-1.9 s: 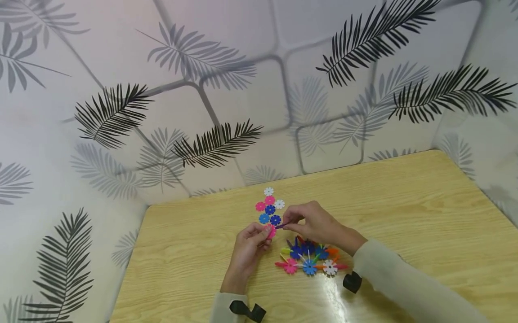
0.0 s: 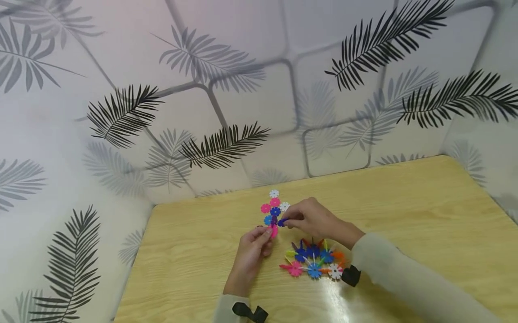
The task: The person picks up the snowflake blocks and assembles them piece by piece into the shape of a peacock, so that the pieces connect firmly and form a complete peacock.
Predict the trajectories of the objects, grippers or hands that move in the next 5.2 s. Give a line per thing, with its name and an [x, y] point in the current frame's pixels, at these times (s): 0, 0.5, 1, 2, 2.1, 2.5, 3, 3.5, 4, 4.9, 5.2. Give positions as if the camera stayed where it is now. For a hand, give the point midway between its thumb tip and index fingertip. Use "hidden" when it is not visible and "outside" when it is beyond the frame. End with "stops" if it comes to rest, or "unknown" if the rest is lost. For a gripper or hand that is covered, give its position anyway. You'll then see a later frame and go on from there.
purple snowflake block: [274, 222] [276, 223] [271, 222] [280, 226] [281, 226] [284, 232] [284, 238] [284, 237] [284, 237] [285, 238] [287, 240]
dark blue snowflake block: [282, 223] [281, 227] [282, 226] [277, 239] [277, 239] [275, 241] [276, 241] [276, 240] [276, 240] hidden hidden
white snowflake block: [285, 206] [285, 206] [285, 206] [289, 213] [292, 220] [281, 208] [278, 221] stops
white snowflake block: [274, 193] [274, 193] [274, 193] [274, 193] [274, 193] [274, 193] [274, 193] [274, 193] [274, 193] [279, 198] [291, 207]
right hand: [283, 218] [282, 223] [283, 225] [290, 212] [291, 215] [281, 204] [277, 215] [279, 219] [277, 209] [280, 195] [291, 204]

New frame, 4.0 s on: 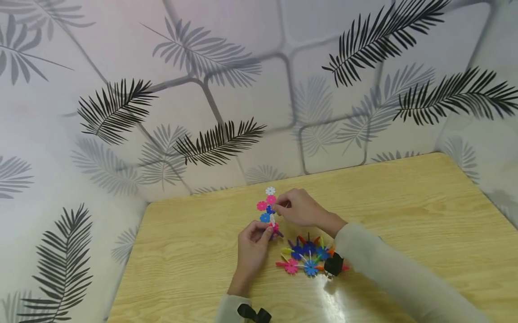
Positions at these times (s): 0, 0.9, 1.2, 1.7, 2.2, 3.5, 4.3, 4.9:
white snowflake block: [270, 191] [276, 195] [287, 205] [281, 212] [282, 216] [278, 221] stops
right hand: [274, 207] [277, 193] [287, 202] [282, 203] [282, 207] [279, 211] [296, 223] [303, 238]

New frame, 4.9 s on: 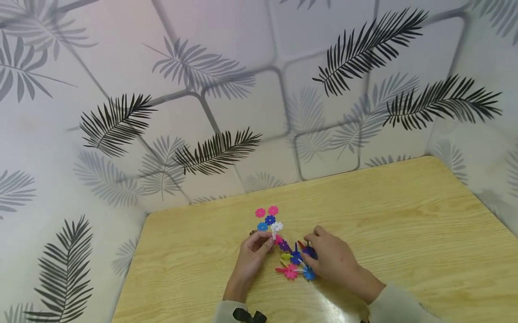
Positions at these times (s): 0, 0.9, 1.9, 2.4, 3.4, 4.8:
multicolored fan-shaped snowflake block assembly: [304, 259] [305, 259] [319, 241] [322, 242] [320, 248] [318, 244]
pink snowflake block: [278, 240] [276, 239] [294, 252] [299, 257] stops
purple snowflake block: [284, 246] [281, 245] [298, 261] [302, 267] [300, 271] [304, 268]
white snowflake block: [274, 233] [272, 233] [289, 243] [294, 246] [294, 250] [297, 247]
white snowflake block: [277, 226] [274, 226] [298, 237] [304, 242] [306, 247] [308, 243]
left hand: [274, 232] [273, 232] [289, 240] [294, 244] stops
right hand: [301, 242] [307, 240] [321, 225] [323, 225] [320, 230] [322, 221]

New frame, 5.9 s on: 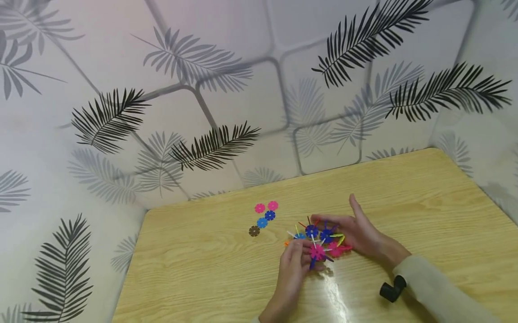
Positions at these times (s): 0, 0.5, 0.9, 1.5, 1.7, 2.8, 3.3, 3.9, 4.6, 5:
brown snowflake block: [254, 231] [254, 231] [254, 231] [254, 231] [254, 230] [264, 223] stops
pink snowflake block: [273, 205] [273, 205] [273, 205] [273, 205] [273, 205] [268, 213] [266, 215] [267, 218] [262, 218] [259, 216]
left hand: [306, 235] [300, 230] [293, 231] [257, 223] [257, 223] [264, 217] [261, 219] stops
right hand: [327, 203] [332, 196] [342, 191] [282, 192] [271, 194] [270, 209] [270, 213] [270, 214] [261, 208] [269, 213]

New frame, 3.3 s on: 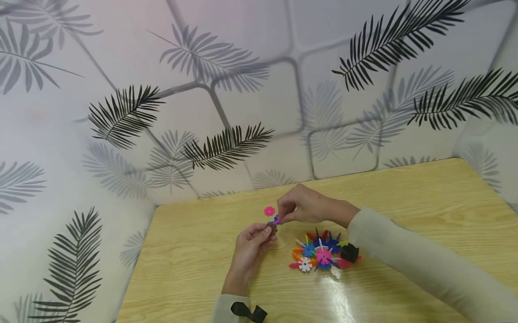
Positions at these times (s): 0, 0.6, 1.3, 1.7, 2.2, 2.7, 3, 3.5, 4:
pink snowflake block: [276, 219] [277, 223] [271, 222] [269, 220] stops
right hand: [281, 218] [281, 218] [271, 212] [279, 216] [281, 212] [282, 218] stops

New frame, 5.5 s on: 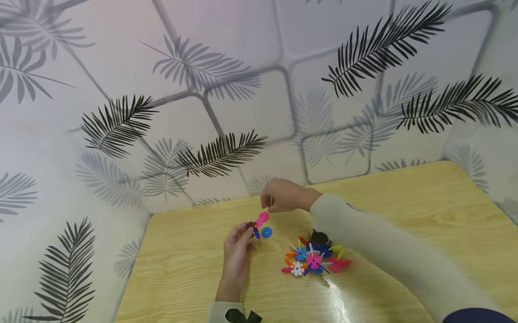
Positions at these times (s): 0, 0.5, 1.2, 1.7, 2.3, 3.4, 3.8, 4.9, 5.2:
brown snowflake block: [251, 226] [247, 226] [255, 226] [264, 228] [266, 231] [267, 232] [265, 230] [277, 233] [281, 237]
pink snowflake block: [259, 223] [257, 227] [263, 228] [271, 230] [273, 233] [272, 236] [270, 234] [283, 238] [287, 241]
light blue snowflake block: [266, 232] [265, 233] [268, 213] [263, 217] [262, 221] [264, 225] [262, 224] [271, 228] [276, 232]
pink snowflake block: [264, 216] [264, 216] [264, 216] [264, 216] [264, 216] [264, 216] [264, 216] [280, 211] [282, 219]
left hand: [254, 220] [251, 220] [255, 222] [264, 223] [267, 226] [266, 225] [263, 223] [273, 225] [278, 227]
right hand: [268, 207] [268, 226] [267, 211] [263, 213] [263, 217] [266, 211] [264, 209] [279, 203] [281, 210]

